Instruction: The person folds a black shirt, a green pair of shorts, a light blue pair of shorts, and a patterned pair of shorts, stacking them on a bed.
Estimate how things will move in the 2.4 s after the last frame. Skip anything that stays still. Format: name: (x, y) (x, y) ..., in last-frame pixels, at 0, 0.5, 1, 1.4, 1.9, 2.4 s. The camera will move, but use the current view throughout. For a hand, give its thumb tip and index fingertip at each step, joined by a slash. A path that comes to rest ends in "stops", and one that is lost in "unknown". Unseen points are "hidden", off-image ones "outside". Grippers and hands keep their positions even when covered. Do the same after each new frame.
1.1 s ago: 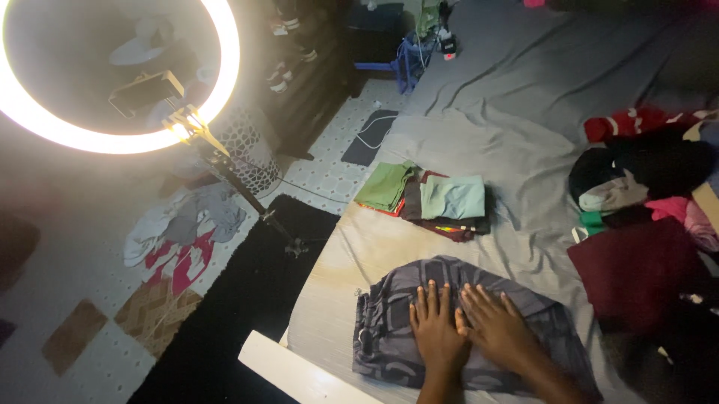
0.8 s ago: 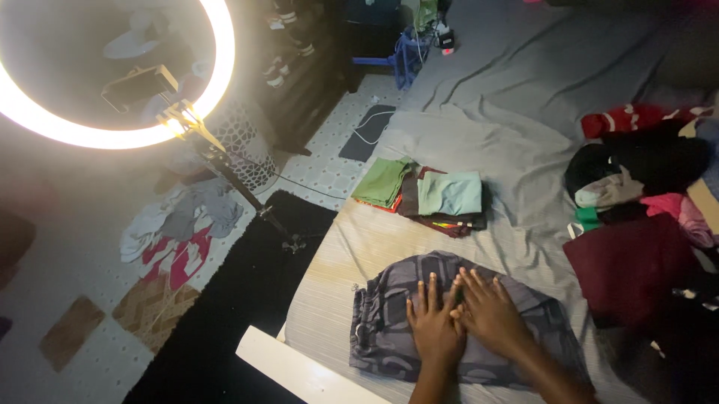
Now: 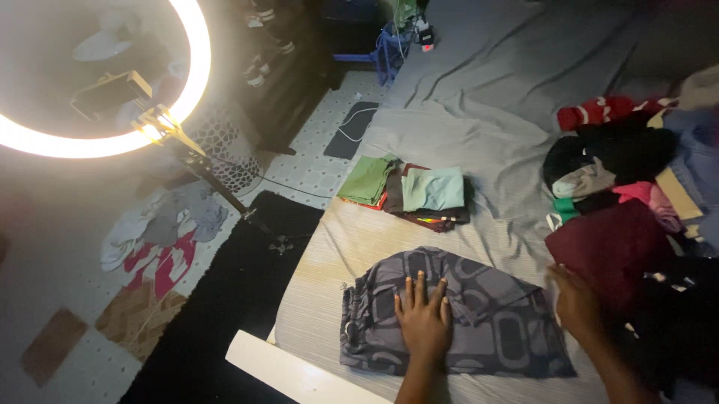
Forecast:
gray patterned shorts: (452, 318) (452, 318) (449, 314) (431, 312) (414, 310) (411, 312)
left hand: (445, 299)/(442, 278) (523, 343)/(501, 290) (560, 359)/(533, 299) (518, 312)/(521, 288) (404, 305)/(416, 285) (403, 291)/(414, 296)
right hand: (543, 280)/(541, 263) (541, 294)/(533, 268) (535, 289)/(532, 264) (528, 289)/(533, 264) (516, 294)/(534, 268) (516, 294)/(535, 268)

